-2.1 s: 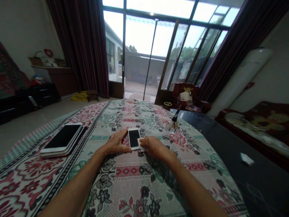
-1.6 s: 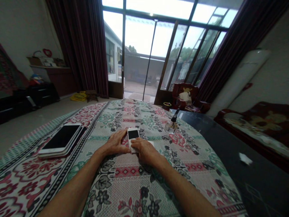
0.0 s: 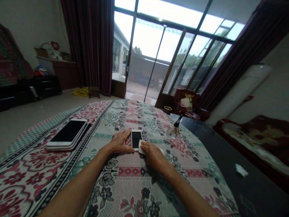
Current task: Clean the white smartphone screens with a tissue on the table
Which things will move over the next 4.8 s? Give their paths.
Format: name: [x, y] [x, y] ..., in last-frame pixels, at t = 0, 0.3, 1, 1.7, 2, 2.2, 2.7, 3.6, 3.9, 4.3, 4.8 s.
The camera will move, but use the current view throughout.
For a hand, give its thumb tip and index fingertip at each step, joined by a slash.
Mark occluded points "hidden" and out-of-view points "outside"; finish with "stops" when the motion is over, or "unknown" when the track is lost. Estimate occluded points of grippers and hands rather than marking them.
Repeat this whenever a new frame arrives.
folded white tissue: [143, 147] [141, 137] [148, 144] [146, 136] [148, 142] [148, 143] [145, 135] [147, 137] [150, 138] [147, 137] [150, 137]
right hand: [147, 153]/[140, 153] [144, 140]/[140, 141] [145, 147]/[139, 147] [142, 135]/[137, 135] [141, 141]/[138, 144] [141, 143]/[138, 146] [140, 133]/[137, 134] [134, 136]/[130, 136] [140, 134]/[137, 135] [135, 136]/[132, 137] [141, 134]/[137, 135]

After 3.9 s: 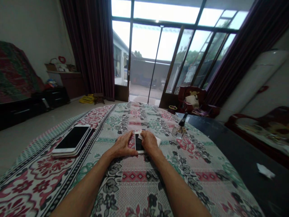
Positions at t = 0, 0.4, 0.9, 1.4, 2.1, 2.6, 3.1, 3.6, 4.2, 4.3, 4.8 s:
small white smartphone: [140, 142] [138, 143] [140, 142] [138, 143] [137, 139] [135, 139] [139, 138] [135, 136] [138, 137] [138, 137] [134, 137]
folded white tissue: [154, 140] [151, 139] [154, 139] [153, 139] [155, 139] [152, 138] [158, 140] [150, 137] [159, 141] [159, 141] [149, 136]
left hand: [137, 154]/[134, 131] [137, 154]/[132, 130] [137, 153]/[133, 130] [133, 150]/[131, 128] [137, 146]/[131, 128] [133, 144]/[130, 127] [132, 142]/[130, 127] stops
right hand: [144, 136]/[140, 137] [139, 138]/[135, 139] [144, 136]/[141, 137] [140, 139]/[137, 140] [145, 134]/[142, 135] [138, 138]/[136, 140] [147, 134]/[145, 136] [134, 139]/[132, 138] [146, 135]/[144, 135] [144, 135]/[143, 135] [134, 139]/[132, 140]

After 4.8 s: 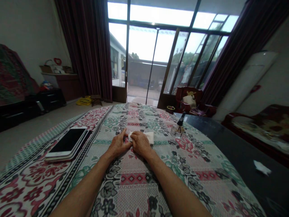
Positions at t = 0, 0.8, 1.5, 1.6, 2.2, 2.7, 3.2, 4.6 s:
folded white tissue: [148, 137] [150, 137] [158, 139] [157, 138] [150, 136] [156, 138] [150, 136] [146, 135]
right hand: [133, 140]/[131, 141] [136, 139]/[133, 140] [144, 137]/[141, 137] [142, 137]/[139, 137] [136, 140]/[132, 140] [142, 137]/[138, 136] [137, 138]/[133, 137] [134, 137]/[129, 140]

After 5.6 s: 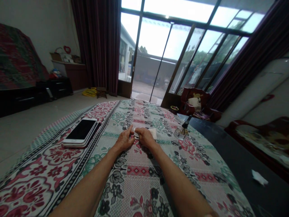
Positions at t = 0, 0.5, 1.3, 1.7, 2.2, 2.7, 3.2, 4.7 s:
small white smartphone: [138, 135] [144, 134] [139, 136] [144, 134] [140, 134] [145, 134] stops
folded white tissue: [151, 133] [154, 140] [151, 135] [154, 140] [152, 133] [157, 140] [156, 133] [162, 142]
right hand: [139, 134]/[135, 137] [138, 142]/[134, 144] [139, 137]/[134, 138] [141, 143]/[135, 143] [141, 134]/[136, 136] [144, 143]/[138, 143] [145, 134]/[141, 136] [151, 144]/[144, 142]

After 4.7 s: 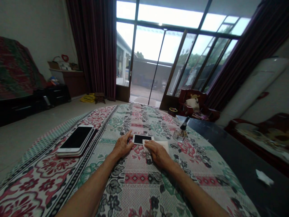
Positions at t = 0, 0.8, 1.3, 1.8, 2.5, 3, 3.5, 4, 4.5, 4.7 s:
folded white tissue: [161, 146] [164, 146] [167, 144] [160, 149] [164, 144] [158, 146] [160, 144] [155, 144] [152, 140] [152, 144]
right hand: [149, 149]/[142, 147] [153, 148]/[145, 144] [155, 143]/[148, 140] [146, 150]/[142, 154] [151, 142]/[145, 140] [146, 146]/[140, 147] [147, 143]/[141, 143] [142, 145]/[137, 146] [139, 141]/[135, 142] [138, 147]/[134, 148]

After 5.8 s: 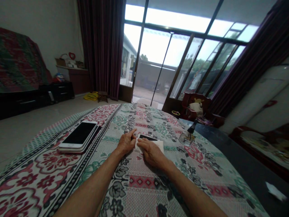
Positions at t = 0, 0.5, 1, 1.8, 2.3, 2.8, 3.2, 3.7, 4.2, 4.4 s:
small white smartphone: [147, 139] [143, 141] [148, 139] [146, 141] [147, 142] [146, 141] [145, 142] [142, 147] stops
folded white tissue: [157, 145] [157, 139] [157, 147] [162, 145] [166, 145] [160, 151] [164, 147] [163, 160] [158, 146] [159, 147]
right hand: [142, 148]/[136, 150] [145, 138]/[140, 141] [143, 150]/[136, 150] [148, 144]/[142, 144] [153, 142]/[147, 141] [144, 152]/[139, 152] [151, 144]/[145, 143] [145, 156]/[142, 156] [145, 143]/[139, 142] [146, 145]/[139, 144]

